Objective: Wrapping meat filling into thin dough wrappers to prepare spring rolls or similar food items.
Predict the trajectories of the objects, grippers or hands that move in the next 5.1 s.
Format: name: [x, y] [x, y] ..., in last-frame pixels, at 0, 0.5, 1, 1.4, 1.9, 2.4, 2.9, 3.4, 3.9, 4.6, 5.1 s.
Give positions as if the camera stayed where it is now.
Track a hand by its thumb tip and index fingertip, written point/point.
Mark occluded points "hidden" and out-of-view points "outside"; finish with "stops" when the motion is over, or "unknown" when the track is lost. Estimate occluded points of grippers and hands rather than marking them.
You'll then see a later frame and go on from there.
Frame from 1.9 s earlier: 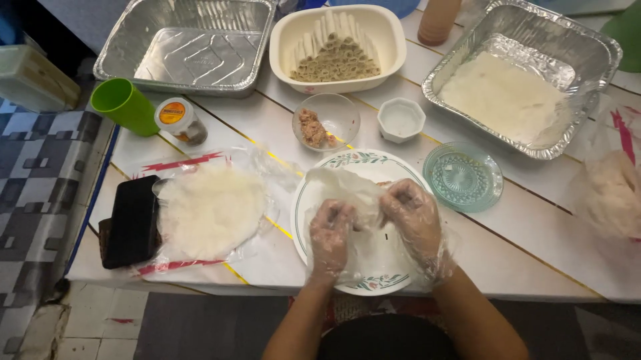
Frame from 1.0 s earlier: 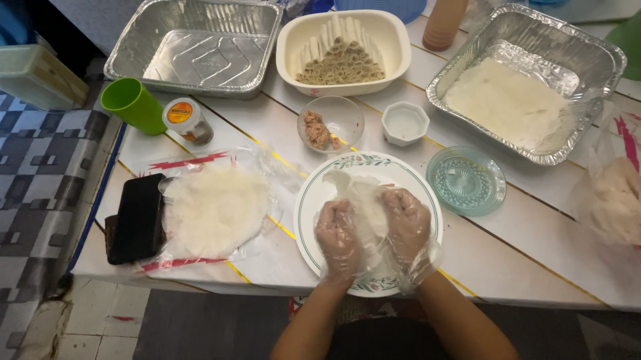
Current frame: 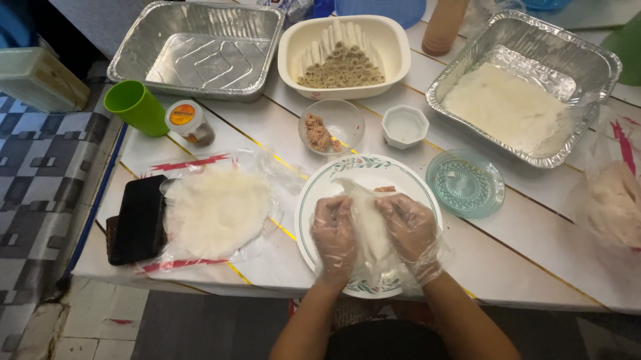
thin white dough wrapper: [369, 225] [374, 227] [364, 233] [371, 246] [365, 228] [370, 231] [371, 231] [374, 243] [369, 227] [370, 226] [377, 212]
left hand: [344, 199]/[345, 202] [357, 206]/[357, 211] [332, 203]/[337, 202] [360, 207]/[367, 214] [333, 203]/[339, 210] [354, 212]/[354, 218] [348, 207]/[359, 209] [373, 206]/[360, 192] [335, 199]/[346, 200] [351, 200]/[351, 186] [351, 198]/[354, 206]
right hand: [375, 202]/[373, 207] [372, 196]/[367, 186] [371, 200]/[367, 208] [357, 210]/[363, 217] [382, 190]/[378, 205] [372, 198]/[371, 201] [375, 197]/[371, 205] [376, 202]/[373, 210] [392, 196]/[386, 203] [386, 186]/[382, 196] [398, 191]/[383, 192]

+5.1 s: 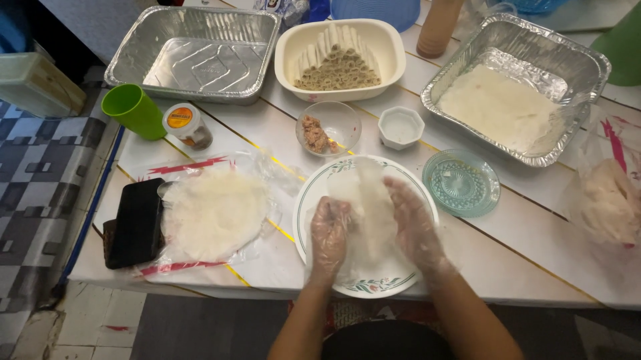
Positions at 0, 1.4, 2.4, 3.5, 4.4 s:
thin white dough wrapper: [373, 215] [393, 211] [375, 208] [382, 211] [381, 194]
thin white dough wrapper: hidden [327, 214] [305, 210] [499, 108] [499, 108]
left hand: [347, 202]/[350, 210] [303, 198]/[306, 201] [266, 204]/[273, 188] [291, 197]/[277, 179] [337, 212]/[317, 181]
right hand: [393, 195]/[379, 196] [423, 175]/[414, 181] [395, 205]/[381, 183] [511, 119]/[534, 98] [406, 199]/[407, 190]

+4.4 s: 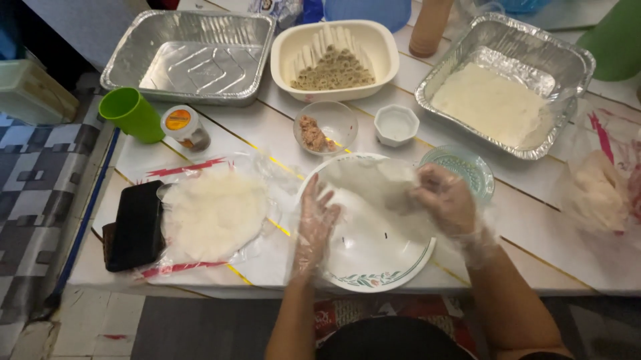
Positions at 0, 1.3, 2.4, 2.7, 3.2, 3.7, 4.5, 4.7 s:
thin white dough wrapper: [379, 188] [374, 194] [372, 200] [368, 215] [376, 223] [369, 191] [361, 201] [361, 201]
left hand: [336, 206]/[316, 176] [346, 213]/[338, 196] [365, 238]/[353, 200] [349, 216]/[351, 214] [334, 210]/[338, 212] [346, 197]/[338, 186] [366, 225]/[360, 219] [362, 225]/[361, 222]
right hand: [403, 192]/[404, 184] [374, 233]/[366, 233] [382, 235]/[375, 221] [392, 221]/[394, 204] [409, 197]/[399, 207] [405, 195]/[401, 195] [365, 230]/[370, 227] [369, 230]/[372, 227]

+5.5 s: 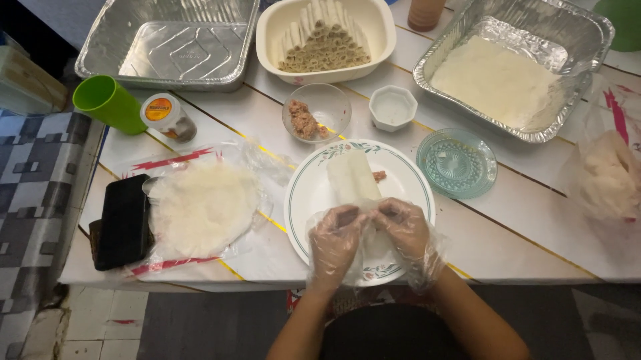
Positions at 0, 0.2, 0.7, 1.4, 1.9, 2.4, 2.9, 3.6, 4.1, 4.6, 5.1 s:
left hand: [364, 214]/[357, 210] [361, 214]/[359, 214] [356, 211]/[352, 209] [364, 221]/[360, 223] [371, 222]/[368, 231] [365, 223]/[362, 233] [365, 227]/[367, 234] [364, 224]/[362, 227] [365, 218]/[360, 222] [365, 223]/[362, 230] [358, 223]/[354, 237]
right hand: [363, 212]/[367, 215] [362, 215]/[365, 218] [367, 209]/[375, 210] [362, 211]/[375, 204] [373, 205]/[379, 195] [361, 222]/[373, 198] [370, 216]/[381, 190] [360, 223]/[370, 197] [361, 222]/[369, 202] [370, 217]/[372, 209] [365, 219]/[366, 208]

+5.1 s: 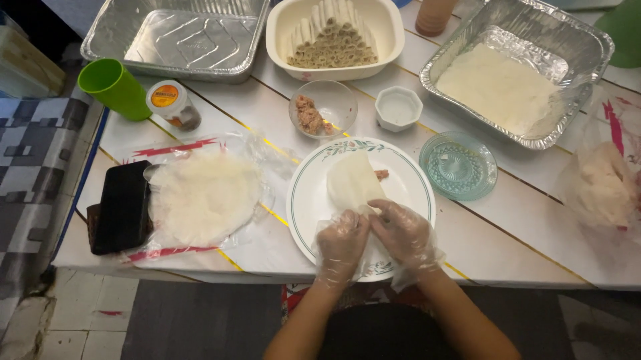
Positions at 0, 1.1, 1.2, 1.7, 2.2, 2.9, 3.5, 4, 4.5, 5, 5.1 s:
left hand: [361, 220]/[357, 233] [375, 224]/[370, 225] [371, 223]/[366, 224] [370, 217]/[369, 214] [361, 216]/[360, 218] [367, 214]/[364, 215] [354, 209]/[351, 205] [359, 211]/[361, 209] [357, 217]/[358, 213] [356, 212]/[350, 204] [359, 213]/[350, 200]
right hand: [369, 215]/[370, 205] [379, 212]/[377, 204] [381, 211]/[379, 205] [380, 213]/[380, 202] [381, 214]/[380, 212] [372, 212]/[379, 210] [390, 205]/[386, 223] [374, 208]/[383, 219] [378, 200]/[382, 215] [373, 206]/[376, 206] [373, 208]/[377, 211]

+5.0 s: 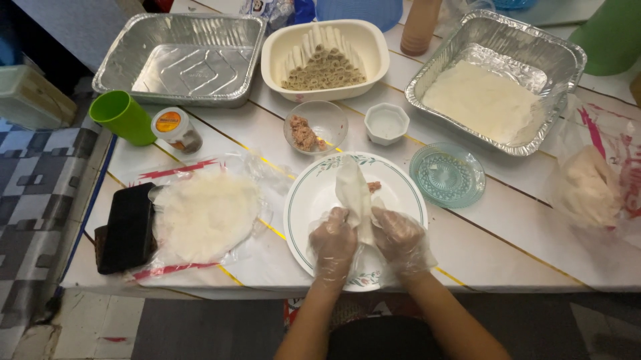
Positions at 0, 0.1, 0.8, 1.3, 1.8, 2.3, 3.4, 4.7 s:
thin white dough wrapper: [356, 198] [355, 197] [368, 190] [373, 187] [374, 190] [378, 178] [384, 202] [380, 201]
left hand: [353, 223]/[347, 215] [356, 223]/[346, 211] [357, 223]/[358, 221] [364, 224]/[362, 215] [372, 229]/[369, 198] [383, 237]/[385, 202] [364, 220]/[371, 208] [353, 219]/[358, 198]
right hand: [367, 215]/[370, 215] [367, 217]/[372, 220] [373, 206]/[378, 214] [374, 209]/[381, 227] [380, 208]/[384, 221] [369, 210]/[384, 227] [414, 217]/[422, 225] [373, 212]/[384, 215]

